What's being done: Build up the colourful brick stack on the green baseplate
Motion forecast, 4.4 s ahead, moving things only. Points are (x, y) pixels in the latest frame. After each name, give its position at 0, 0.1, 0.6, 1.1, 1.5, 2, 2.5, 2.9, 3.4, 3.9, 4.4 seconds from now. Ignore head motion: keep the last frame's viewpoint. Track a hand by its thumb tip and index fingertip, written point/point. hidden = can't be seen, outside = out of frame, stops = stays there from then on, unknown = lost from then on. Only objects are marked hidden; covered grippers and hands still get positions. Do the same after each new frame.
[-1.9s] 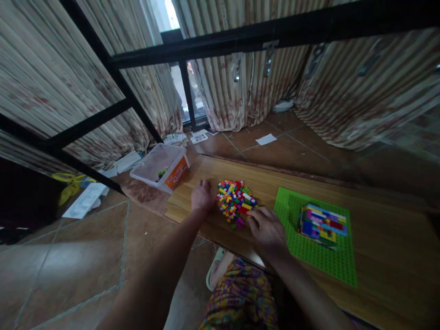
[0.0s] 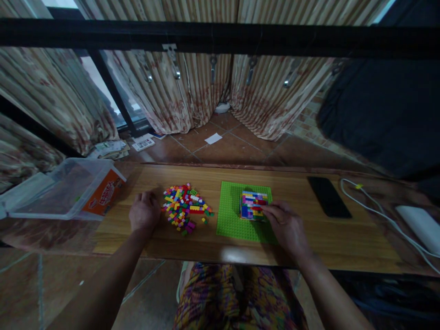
right hand: (265, 210)/(259, 209) (265, 210)/(259, 210) (274, 206)/(273, 203) (263, 204)/(264, 201) (262, 204)/(264, 201) (270, 204)/(268, 203) (249, 214)/(247, 209) (191, 235)/(190, 228) (191, 224)/(190, 222) (189, 223)/(190, 225) (187, 222)/(186, 224)

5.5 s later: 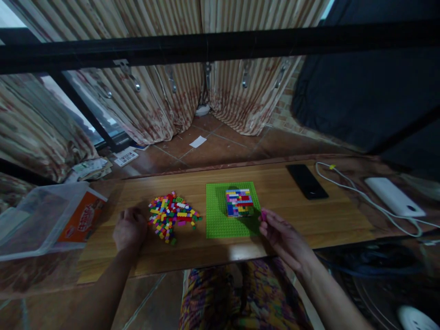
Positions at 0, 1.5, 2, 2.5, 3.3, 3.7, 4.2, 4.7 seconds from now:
small magenta brick: (263, 214) (252, 205) (250, 207) stops
right hand: (267, 218)/(264, 211) (248, 207)/(253, 206) (249, 207)/(253, 207) (249, 207)/(253, 207) (248, 212)/(251, 211) (190, 233)/(185, 233) (181, 227)/(183, 228) (182, 227)/(183, 229)

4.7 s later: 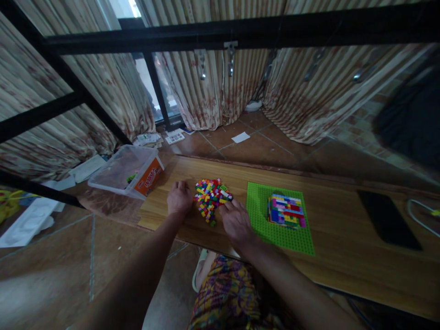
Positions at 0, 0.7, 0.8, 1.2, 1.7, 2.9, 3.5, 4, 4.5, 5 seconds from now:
small magenta brick: hidden (240, 219) (262, 223) (302, 219) (302, 218) (302, 214) (303, 210) stops
right hand: (222, 212)/(222, 214) (241, 222)/(239, 222) (266, 227)/(262, 224) (304, 225)/(301, 222) (302, 221)/(300, 220) (299, 213)/(297, 214) (314, 213)/(302, 217) (296, 218)/(296, 216) (304, 214)/(302, 211) (244, 208)/(241, 204)

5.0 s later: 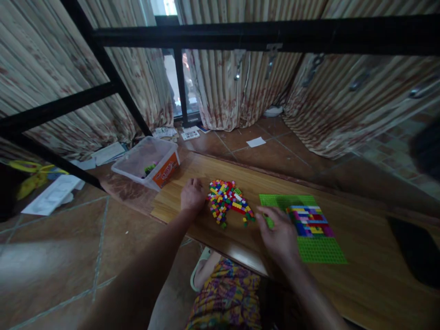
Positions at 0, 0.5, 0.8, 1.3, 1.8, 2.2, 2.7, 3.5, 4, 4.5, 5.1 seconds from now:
yellow brick: (237, 205) (237, 208) (234, 215) (241, 220) (284, 232) (330, 234) (329, 232) (324, 230) (320, 229) (317, 225) (321, 223)
right hand: (260, 215)/(256, 210) (239, 211)/(237, 206) (236, 218)/(234, 216) (248, 223)/(243, 223) (291, 240)/(286, 237) (337, 242)/(332, 243) (332, 235)/(329, 240) (328, 238)/(328, 234) (332, 237)/(322, 230) (329, 229)/(319, 227) (320, 220)/(316, 218)

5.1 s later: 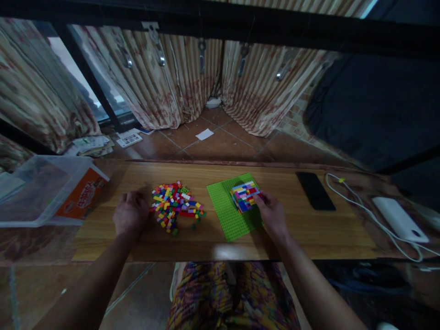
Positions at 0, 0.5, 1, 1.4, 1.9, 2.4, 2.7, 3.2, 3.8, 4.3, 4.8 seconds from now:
small green, white and yellow brick cluster: hidden hidden hidden hidden hidden hidden hidden hidden hidden (191, 217) (209, 256)
left hand: (142, 199)/(141, 196) (141, 199)/(141, 197) (141, 201)/(142, 198) (140, 202)/(143, 198) (139, 202)/(143, 199) (139, 203)/(143, 198) (139, 203)/(143, 199) (139, 202)/(143, 198) (139, 201)/(144, 199) (165, 226)/(166, 217) (208, 252)/(211, 250)
right hand: (254, 195)/(253, 193) (254, 196)/(254, 195) (214, 215)/(211, 210) (160, 201)/(159, 205) (161, 199)/(160, 199) (168, 204)/(168, 202) (167, 203)/(166, 201) (163, 203)/(159, 197) (167, 201)/(166, 197) (190, 223)/(192, 214) (208, 249)/(203, 244)

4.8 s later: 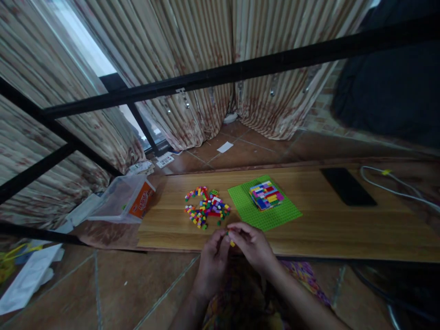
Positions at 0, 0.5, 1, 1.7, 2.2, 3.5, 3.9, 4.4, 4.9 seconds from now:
small green, white and yellow brick cluster: (232, 240) (242, 271) (241, 263) (226, 240) (225, 210) hidden hidden hidden hidden
pile of loose colourful bricks: (206, 207) (206, 207) (206, 207) (206, 207) (206, 207) (212, 211) (213, 214) (208, 212) (209, 211)
left hand: (230, 236)/(233, 237) (247, 267)/(247, 273) (241, 257)/(238, 267) (224, 233)/(226, 244) (212, 226)/(212, 232) (201, 186)/(207, 185) (205, 191)/(213, 190) (190, 194)/(194, 189) (192, 198)/(195, 193)
right hand: (230, 234)/(226, 232) (242, 259)/(239, 267) (241, 249)/(239, 262) (226, 225)/(227, 236) (226, 210)/(225, 209) (216, 192)/(211, 193) (216, 197)/(211, 195) (217, 196)/(211, 191) (263, 213)/(260, 212)

